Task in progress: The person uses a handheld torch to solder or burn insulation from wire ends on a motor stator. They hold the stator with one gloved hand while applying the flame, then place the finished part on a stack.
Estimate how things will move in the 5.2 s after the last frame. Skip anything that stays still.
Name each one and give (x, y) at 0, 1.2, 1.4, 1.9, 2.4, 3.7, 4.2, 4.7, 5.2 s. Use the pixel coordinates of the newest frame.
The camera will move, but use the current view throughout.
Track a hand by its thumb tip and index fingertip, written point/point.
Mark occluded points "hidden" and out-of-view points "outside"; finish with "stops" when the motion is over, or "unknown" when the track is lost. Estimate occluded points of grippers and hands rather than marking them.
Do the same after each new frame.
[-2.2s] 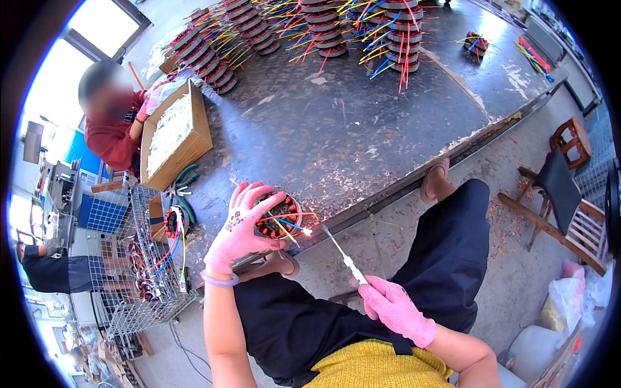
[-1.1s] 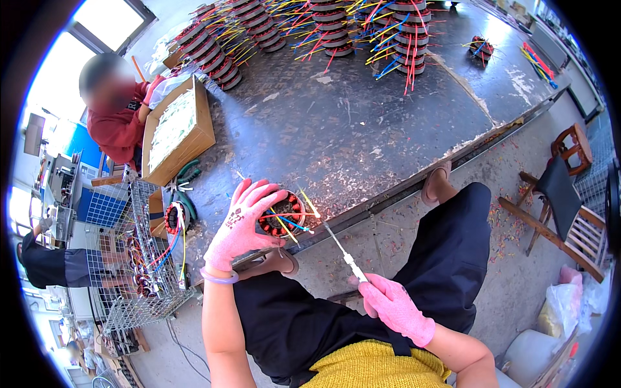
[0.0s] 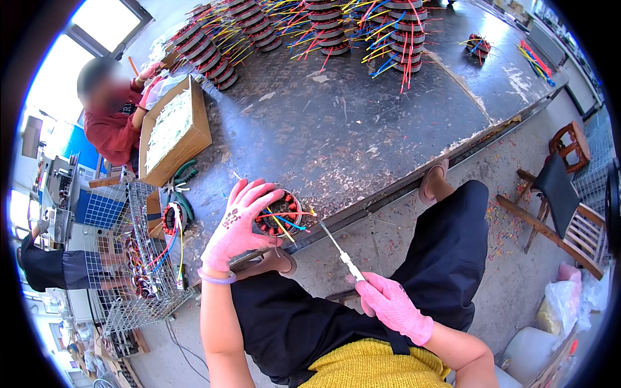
handheld gas torch: (350, 264) (351, 264) (351, 263) (351, 263) (351, 263) (401, 248) (421, 243) (429, 245) (445, 246)
motor stator with colored wires: (278, 213) (278, 213) (278, 213) (278, 213) hidden (254, 157) (252, 140) (262, 138) (262, 138)
right hand: (358, 286)/(349, 283) (360, 284)/(349, 282) (360, 285)/(349, 283) (360, 284)/(349, 283) (361, 284)/(349, 283) (411, 267)/(394, 265) (431, 263)/(412, 259) (438, 268)/(419, 261) (452, 269)/(433, 261)

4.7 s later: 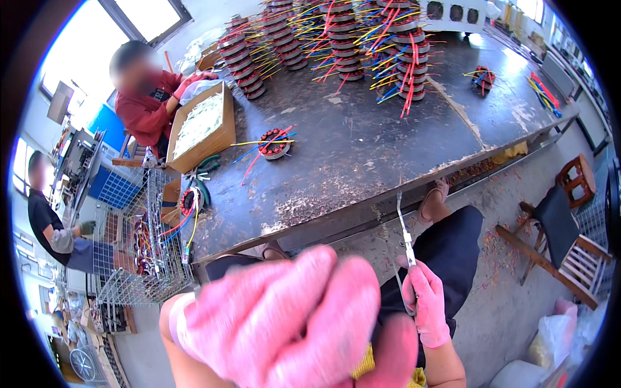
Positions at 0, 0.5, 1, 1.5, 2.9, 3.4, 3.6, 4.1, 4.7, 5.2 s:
handheld gas torch: (408, 246) (423, 250) (455, 211) (460, 196) (460, 197) (456, 195) (455, 194) (454, 193) (391, 245) (364, 249)
tall stack of wired stators: (411, 56) (411, 56) (411, 56) (393, 64) (404, 86) (406, 96) stops
motor stator with colored wires: (397, 7) (397, 7) (397, 7) (380, 24) (370, 45) (368, 52) (366, 51) (359, 40) (280, 201) (290, 209)
left hand: (359, 308)/(362, 290) (425, 358)/(456, 361) (410, 151)/(395, 101) (397, 102)/(373, 83) (385, 132)/(384, 112) (376, 143)/(372, 119) (305, 94)/(302, 81) (394, 46)/(381, 26) (290, 221)/(275, 174) (300, 232)/(280, 184)
right hand: (414, 267)/(399, 261) (428, 270)/(412, 263) (457, 228)/(441, 222) (468, 211)/(452, 207) (462, 210)/(447, 205) (456, 208)/(442, 202) (455, 207)/(442, 201) (454, 204)/(440, 198) (398, 263)/(384, 261) (369, 267)/(360, 266)

